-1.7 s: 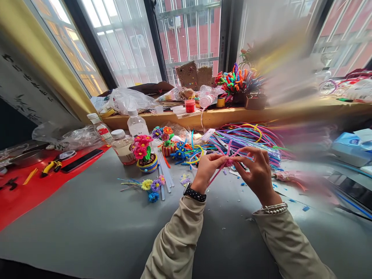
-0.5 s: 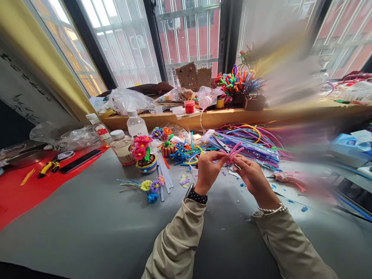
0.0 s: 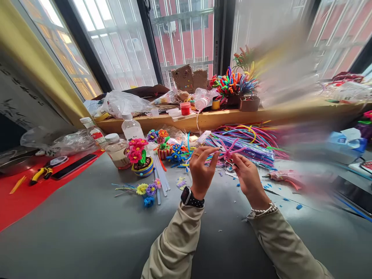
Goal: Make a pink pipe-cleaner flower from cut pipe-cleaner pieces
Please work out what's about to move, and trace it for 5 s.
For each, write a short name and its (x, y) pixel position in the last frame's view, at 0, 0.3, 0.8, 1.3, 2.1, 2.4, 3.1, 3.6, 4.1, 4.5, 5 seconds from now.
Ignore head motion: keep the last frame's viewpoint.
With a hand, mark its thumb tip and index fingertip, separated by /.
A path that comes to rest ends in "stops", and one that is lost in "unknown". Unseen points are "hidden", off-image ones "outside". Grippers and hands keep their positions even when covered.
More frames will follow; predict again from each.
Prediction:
pink pipe-cleaner flower: (226, 155) (231, 153) (226, 156) (229, 159) (225, 159) (225, 160) (227, 160) (231, 163) (226, 161) stops
left hand: (220, 154)/(221, 151) (233, 160)/(233, 159) (223, 155)/(223, 154) (225, 158)/(226, 158) (223, 156)/(223, 157) (222, 156)/(222, 158) (226, 157)/(225, 159) (232, 163)/(231, 164) (225, 159)/(225, 159) (226, 160)/(226, 160) (225, 157)/(223, 158)
right hand: (233, 155)/(232, 156) (237, 154)/(235, 155) (231, 156)/(231, 155) (232, 158)/(235, 158) (231, 162)/(227, 160) (231, 163)/(227, 162) (231, 163)/(230, 164) (234, 158)/(235, 165) (233, 159)/(230, 165) (235, 163)/(229, 159) (230, 162)/(229, 161)

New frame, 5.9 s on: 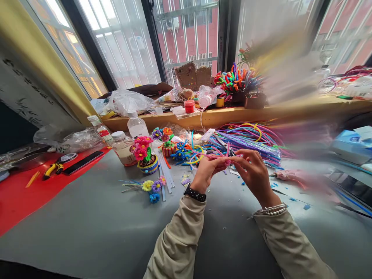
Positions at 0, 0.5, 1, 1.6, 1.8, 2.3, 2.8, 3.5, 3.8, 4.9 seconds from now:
left hand: (228, 157)/(225, 159) (228, 155)/(225, 156) (229, 159)/(233, 160) (230, 156)/(227, 158) (230, 155)/(227, 156) (231, 156)/(227, 156) (229, 154)/(226, 155) (232, 157)/(231, 157) (233, 159)/(233, 159) (237, 163)/(235, 164)
right hand: (235, 162)/(227, 159) (231, 159)/(229, 158) (230, 159)/(230, 160) (232, 158)/(232, 163) (234, 157)/(232, 160) (233, 157)/(232, 158) (233, 157)/(231, 158) (235, 155)/(233, 158) (234, 156)/(232, 157) (227, 159)/(227, 161)

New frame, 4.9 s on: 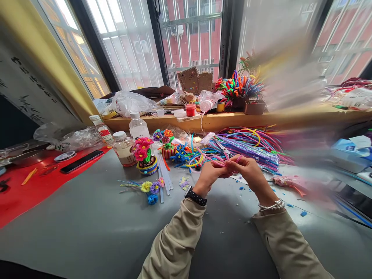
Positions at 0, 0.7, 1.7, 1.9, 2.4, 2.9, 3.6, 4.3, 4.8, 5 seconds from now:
left hand: (236, 167)/(234, 168) (231, 161)/(231, 163) (230, 161)/(230, 162) (230, 161)/(229, 161) (231, 161)/(229, 162) (229, 164)/(229, 163) (231, 162)/(229, 164) (231, 163)/(231, 164) (230, 159)/(228, 161) (231, 161)/(230, 163)
right hand: (227, 163)/(226, 165) (237, 157)/(237, 155) (235, 165)/(229, 163) (236, 163)/(234, 161) (236, 161)/(236, 165) (238, 165)/(233, 164) (237, 166)/(236, 168) (234, 162)/(234, 164) (238, 161)/(235, 161) (238, 164)/(235, 160)

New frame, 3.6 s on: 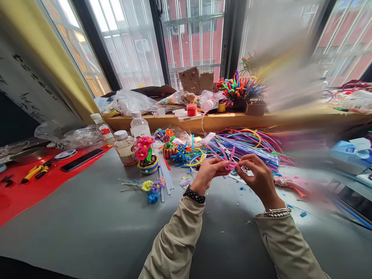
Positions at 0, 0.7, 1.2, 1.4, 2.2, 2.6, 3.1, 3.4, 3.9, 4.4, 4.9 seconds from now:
left hand: (231, 162)/(229, 164) (232, 163)/(231, 164) (231, 160)/(229, 161) (232, 161)/(231, 164) (232, 163)/(230, 164) (231, 165)/(234, 166) (230, 160)/(229, 161) (230, 160)/(227, 160) (231, 160)/(222, 154) stops
right hand: (237, 167)/(237, 168) (235, 162)/(235, 165) (238, 161)/(235, 162) (238, 164)/(236, 160) (237, 166)/(233, 163) (234, 163)/(234, 164) (232, 165)/(231, 165) (232, 164)/(232, 164) (232, 164)/(230, 165) (236, 160)/(235, 161) (235, 160)/(234, 159)

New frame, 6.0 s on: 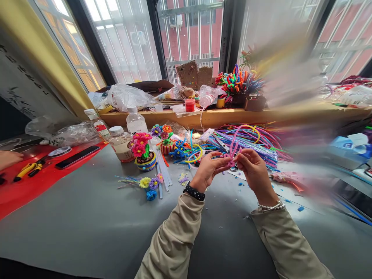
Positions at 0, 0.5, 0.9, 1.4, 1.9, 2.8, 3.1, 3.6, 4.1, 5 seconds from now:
left hand: (230, 159)/(221, 154) (227, 156)/(219, 152) (226, 157)/(219, 152) (228, 157)/(218, 151) (230, 160)/(220, 152) (229, 159)/(216, 154) (228, 158)/(214, 154) (233, 160)/(221, 154) (228, 157)/(218, 152) (227, 154)/(213, 152)
right hand: (239, 155)/(240, 154) (237, 159)/(233, 157) (234, 162)/(227, 159) (237, 158)/(234, 156) (235, 159)/(233, 162) (235, 162)/(231, 159) (233, 162)/(231, 161) (233, 159)/(232, 162) (234, 161)/(230, 158) (233, 158)/(230, 157)

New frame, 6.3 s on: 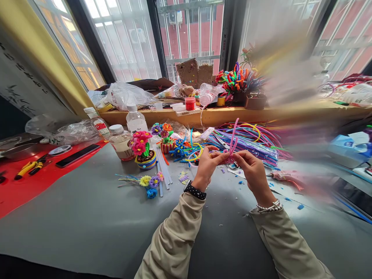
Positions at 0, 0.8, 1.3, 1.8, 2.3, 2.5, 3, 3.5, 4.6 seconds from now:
right hand: (234, 156)/(233, 159) (233, 160)/(231, 159) (232, 158)/(230, 160) (232, 157)/(233, 161) (236, 155)/(233, 156) (234, 156)/(229, 156) (232, 156)/(225, 154) (236, 153)/(235, 151) (238, 155)/(235, 152)

